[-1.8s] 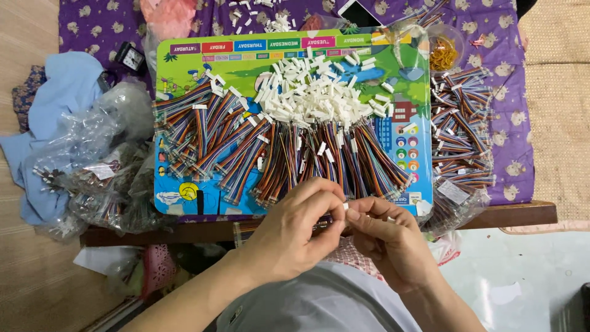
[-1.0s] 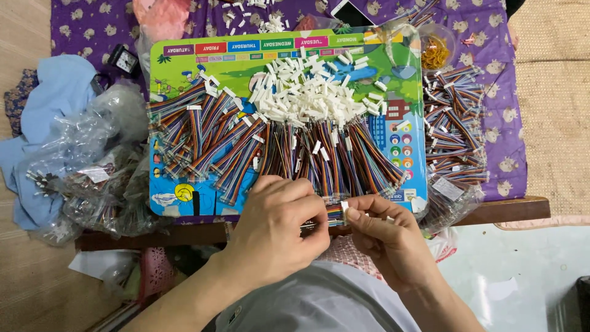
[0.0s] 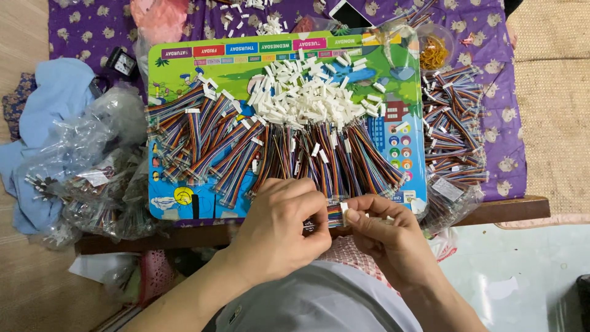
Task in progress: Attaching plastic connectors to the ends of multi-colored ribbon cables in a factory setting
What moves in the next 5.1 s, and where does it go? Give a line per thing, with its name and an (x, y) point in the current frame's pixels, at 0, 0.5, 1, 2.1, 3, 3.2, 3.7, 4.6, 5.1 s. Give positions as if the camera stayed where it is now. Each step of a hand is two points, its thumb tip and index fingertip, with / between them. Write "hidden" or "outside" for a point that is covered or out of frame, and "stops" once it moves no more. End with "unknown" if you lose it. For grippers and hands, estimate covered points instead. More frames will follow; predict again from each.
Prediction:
multi-colored ribbon cable: (288, 222) (284, 224) hidden (221, 139) stops
multi-colored ribbon cable: hidden hidden hidden hidden (329, 166) (341, 165) (338, 171) (334, 226) (337, 226)
white plastic connector: (344, 211) (341, 212) hidden (220, 101) stops
left hand: (318, 221)/(316, 226) (323, 222)/(318, 228) (261, 170)/(260, 171) (335, 199)/(333, 173) (335, 197)/(334, 199) (334, 199)/(336, 194) (355, 194)/(360, 195) (372, 191)/(363, 208) (368, 196)/(375, 193)
right hand: (349, 215)/(345, 211) (346, 217)/(342, 213) (360, 196)/(354, 205) (365, 180)/(366, 179) (358, 192)/(351, 187) (347, 197)/(336, 196) (346, 209)/(358, 221) (362, 177)/(382, 205) (363, 175)/(396, 209)

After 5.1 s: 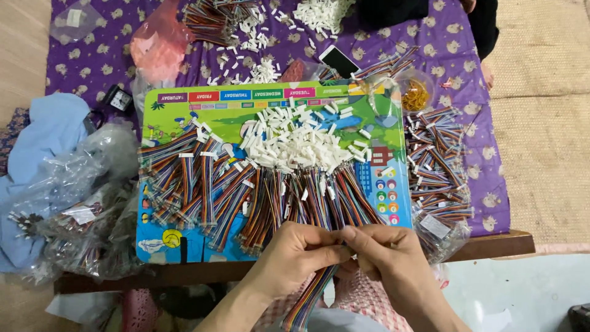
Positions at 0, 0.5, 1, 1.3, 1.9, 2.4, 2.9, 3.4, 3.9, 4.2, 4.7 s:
multi-colored ribbon cable: (318, 284) (318, 270) (315, 260) (309, 264) (298, 282) (294, 278) (289, 276) (285, 277) (285, 274) (282, 275) (283, 269)
white plastic connector: hidden hidden hidden (351, 236) (339, 270) (345, 259) (344, 261) (343, 263) (340, 257) stops
handful of white plastic connectors: hidden hidden (374, 251) (368, 255) (372, 268) (382, 271) (381, 271) (382, 275) (383, 260) (381, 264) (378, 262)
left hand: (349, 253)/(355, 249) (345, 242)/(353, 234) (339, 238)/(347, 247) (337, 244)/(340, 258) (342, 283)/(344, 291) (335, 275)/(330, 286) (335, 273)/(329, 283) (332, 279)/(322, 285) (331, 273)/(315, 281) (331, 269)/(319, 281) (328, 265)/(317, 278)
right hand: (344, 230)/(376, 267) (349, 224)/(368, 263) (382, 236)/(345, 210) (356, 242)/(343, 228) (346, 280)/(339, 270) (351, 269)/(343, 260) (352, 269)/(342, 258) (349, 273)/(338, 265) (344, 264)/(338, 263) (341, 263)/(335, 261) (340, 262)/(339, 260)

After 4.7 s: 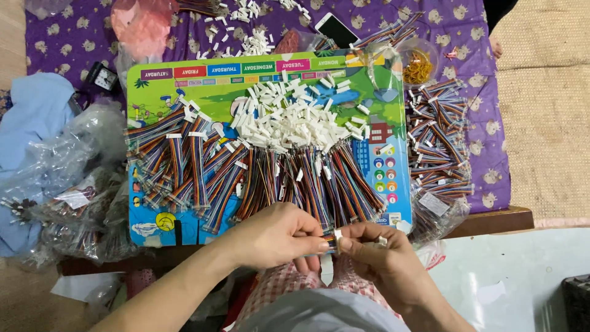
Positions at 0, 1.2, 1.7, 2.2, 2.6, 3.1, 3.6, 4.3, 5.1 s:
multi-colored ribbon cable: (281, 253) (280, 249) (272, 250) (231, 207) (204, 179) stops
multi-colored ribbon cable: hidden hidden hidden hidden (315, 188) (312, 203) (313, 215) (318, 274) (316, 277)
white plastic connector: (338, 236) (332, 235) (323, 232) (201, 140) stops
handful of white plastic connectors: (380, 243) (369, 242) (361, 240) (374, 239) hidden hidden hidden hidden hidden
left hand: (329, 247)/(317, 260) (324, 248)/(315, 260) (317, 246)/(310, 262) (246, 171)/(245, 160) (320, 231)/(319, 224) (325, 231)/(325, 236) (321, 214)/(330, 215) (348, 251)/(329, 273) (346, 254)/(343, 270)
right hand: (340, 243)/(339, 241) (335, 241)/(331, 239) (328, 237)/(324, 238) (364, 210)/(351, 208) (329, 226)/(335, 211) (325, 247)/(345, 267) (324, 265)/(333, 289) (346, 236)/(343, 240) (356, 220)/(377, 263)

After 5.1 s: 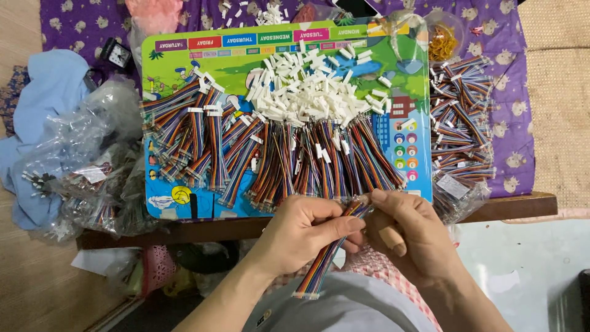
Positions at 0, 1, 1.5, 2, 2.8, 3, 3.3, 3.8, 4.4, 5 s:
multi-colored ribbon cable: (330, 249) (329, 246) (326, 241) (326, 242) (324, 244) (321, 244) (322, 245) (325, 246) (321, 240) (320, 244)
left hand: (363, 224)/(359, 241) (363, 222)/(362, 235) (359, 220)/(323, 238) (360, 222)/(345, 240) (357, 222)/(354, 235) (356, 219)/(346, 236) (356, 219)/(349, 234) (358, 222)/(355, 236) (352, 216)/(347, 229) (354, 220)/(339, 238)
right hand: (374, 192)/(395, 235) (372, 190)/(398, 233) (363, 188)/(387, 230) (362, 187)/(385, 228) (361, 191)/(393, 227) (360, 186)/(382, 237) (362, 184)/(387, 238) (363, 191)/(391, 238) (371, 186)/(384, 244) (363, 190)/(378, 245)

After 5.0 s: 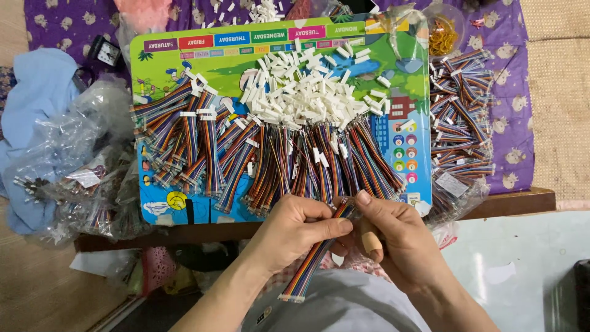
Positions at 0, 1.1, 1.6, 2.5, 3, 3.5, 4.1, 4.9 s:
multi-colored ribbon cable: (317, 249) (307, 242) (306, 254) (295, 256) (294, 254) (292, 253) (289, 254) (287, 259)
white plastic connector: hidden (350, 208) (349, 211) (354, 227) (355, 230) (355, 232) (353, 232) (348, 235)
handful of white plastic connectors: hidden (364, 225) (368, 238) hidden hidden hidden hidden hidden
left hand: (352, 225)/(337, 243) (339, 217)/(344, 226) (344, 237)/(344, 250) (340, 248)/(338, 261) (341, 248)/(338, 258) (343, 247)/(338, 259) (342, 248)/(334, 258) (342, 248)/(336, 262)
right hand: (361, 194)/(376, 251) (355, 212)/(341, 198) (354, 209)/(347, 212) (361, 234)/(351, 227) (363, 234)/(350, 228) (363, 236)/(352, 229) (358, 238)/(348, 232) (348, 242)/(344, 239)

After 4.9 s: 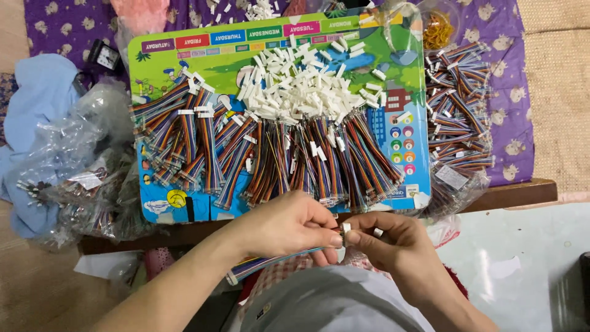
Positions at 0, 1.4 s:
multi-colored ribbon cable: (286, 255) (292, 238)
left hand: (340, 241)/(335, 255) (330, 227)/(314, 239)
right hand: (346, 236)/(343, 234) (345, 224)/(342, 228)

